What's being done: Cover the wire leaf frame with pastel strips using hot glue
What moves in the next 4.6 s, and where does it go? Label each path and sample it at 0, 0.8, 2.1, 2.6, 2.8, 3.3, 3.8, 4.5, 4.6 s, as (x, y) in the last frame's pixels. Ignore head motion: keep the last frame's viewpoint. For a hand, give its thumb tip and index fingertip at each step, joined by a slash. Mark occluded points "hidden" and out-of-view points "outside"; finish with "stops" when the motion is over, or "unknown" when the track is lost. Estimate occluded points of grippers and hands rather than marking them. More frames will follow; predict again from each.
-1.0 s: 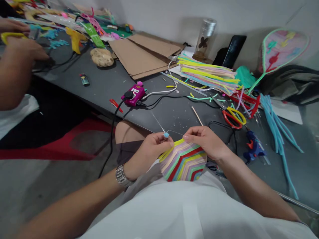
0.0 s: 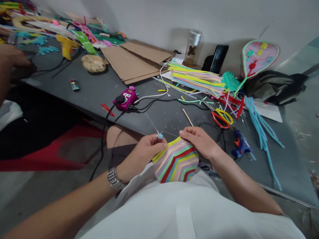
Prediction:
wire leaf frame with pastel stripes: (176, 161) (176, 162) (177, 163) (173, 152) (173, 155) stops
left hand: (169, 146)/(165, 149) (169, 147)/(167, 148) (161, 162)/(160, 160) (158, 145)/(157, 141) (158, 148)/(156, 147) stops
right hand: (178, 133)/(184, 141) (177, 139)/(182, 143) (178, 139)/(183, 144) (181, 132)/(186, 138) (181, 136)/(185, 141) (179, 137)/(183, 140) (176, 137)/(183, 138) (175, 139)/(177, 136) (174, 139)/(177, 136)

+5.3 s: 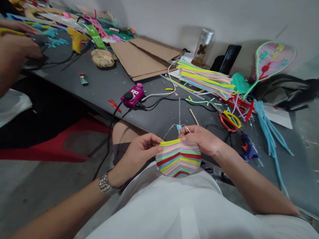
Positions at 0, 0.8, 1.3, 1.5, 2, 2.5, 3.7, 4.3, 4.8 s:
wire leaf frame with pastel stripes: (179, 157) (176, 157) (175, 157) (175, 156) (174, 157) (174, 157) (172, 155) (171, 155) (169, 157)
left hand: (166, 148)/(163, 145) (174, 140)/(171, 140) (173, 141)/(169, 141) (173, 140)/(168, 140) (172, 141)/(167, 141) (172, 141)/(168, 142) (172, 137)/(165, 142) (165, 141)/(161, 144) (165, 142)/(164, 143)
right hand: (182, 141)/(182, 139) (178, 139)/(179, 137) (180, 140)/(183, 141) (181, 137)/(185, 141) (182, 137)/(184, 140) (179, 137)/(183, 140) (178, 135)/(181, 139) (176, 135)/(178, 134) (175, 139)/(171, 139)

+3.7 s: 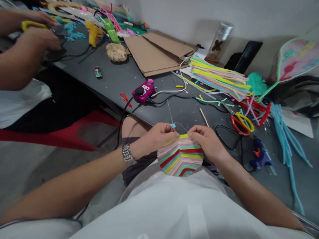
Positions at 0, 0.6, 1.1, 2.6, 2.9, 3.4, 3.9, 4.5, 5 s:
left hand: (182, 136)/(174, 140) (174, 139)/(170, 141) (175, 141)/(173, 141) (180, 139)/(175, 142) (182, 139)/(177, 140) (182, 139)/(176, 141) (183, 139)/(177, 141) (181, 140)/(177, 141) (178, 143)/(175, 142)
right hand: (187, 134)/(190, 138) (186, 134)/(187, 133) (184, 138)/(181, 138) (189, 138)/(192, 139) (191, 135)/(193, 137) (191, 136)/(191, 138) (190, 136)/(193, 139) (192, 136)/(189, 132) (183, 139)/(180, 141)

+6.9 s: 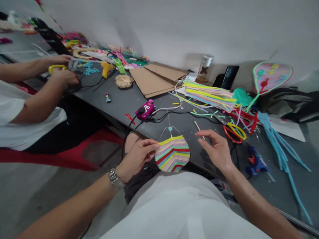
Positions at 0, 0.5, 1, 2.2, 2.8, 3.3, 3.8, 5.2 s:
wire leaf frame with pastel stripes: (172, 153) (185, 144) (183, 127) (176, 127) stops
blue hot glue gun: (256, 163) (256, 163) (256, 163) (256, 163) (256, 163) (256, 163) (256, 163) (273, 156)
left hand: (162, 146)/(158, 147) (176, 139)/(170, 139) (169, 137)/(171, 136) (174, 142)/(174, 144) (174, 142)/(174, 143) (175, 142)/(177, 143) stops
right hand: (200, 139)/(198, 136) (213, 154)/(210, 152) (222, 148)/(220, 147) (180, 144)/(177, 145) (181, 144)/(177, 146) (187, 131)/(190, 132) (189, 126)/(189, 130) (263, 163)/(268, 165)

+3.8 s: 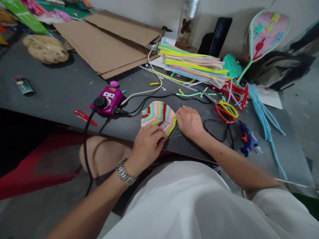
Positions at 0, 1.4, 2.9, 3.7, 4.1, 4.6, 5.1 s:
blue hot glue gun: (248, 139) (270, 135) (191, 137) stops
right hand: (178, 113)/(178, 118) (261, 143)/(263, 143) (187, 146)/(193, 153) (187, 147)/(193, 153) (187, 147)/(191, 153) (186, 148)/(188, 154) (188, 147)/(194, 155)

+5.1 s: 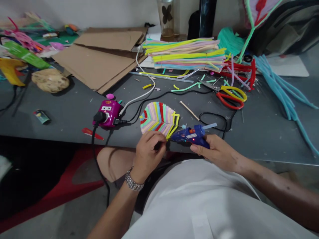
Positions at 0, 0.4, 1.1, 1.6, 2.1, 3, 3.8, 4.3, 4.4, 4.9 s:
blue hot glue gun: (192, 136) (191, 138) (191, 138) (213, 115) (211, 111) (197, 117) (195, 112) (193, 110) stops
left hand: (162, 142)/(166, 143) (161, 141)/(166, 143) (162, 142)/(166, 143) (172, 117)/(178, 108) (175, 125)/(178, 111) (175, 128)/(177, 118) (175, 132)/(176, 119) stops
right hand: (190, 146)/(199, 152) (189, 148)/(199, 153) (189, 148)/(194, 152) (208, 121)/(201, 127) (205, 114)/(199, 121) (195, 125)/(207, 135) (193, 120)/(205, 129) (192, 118)/(204, 127) stops

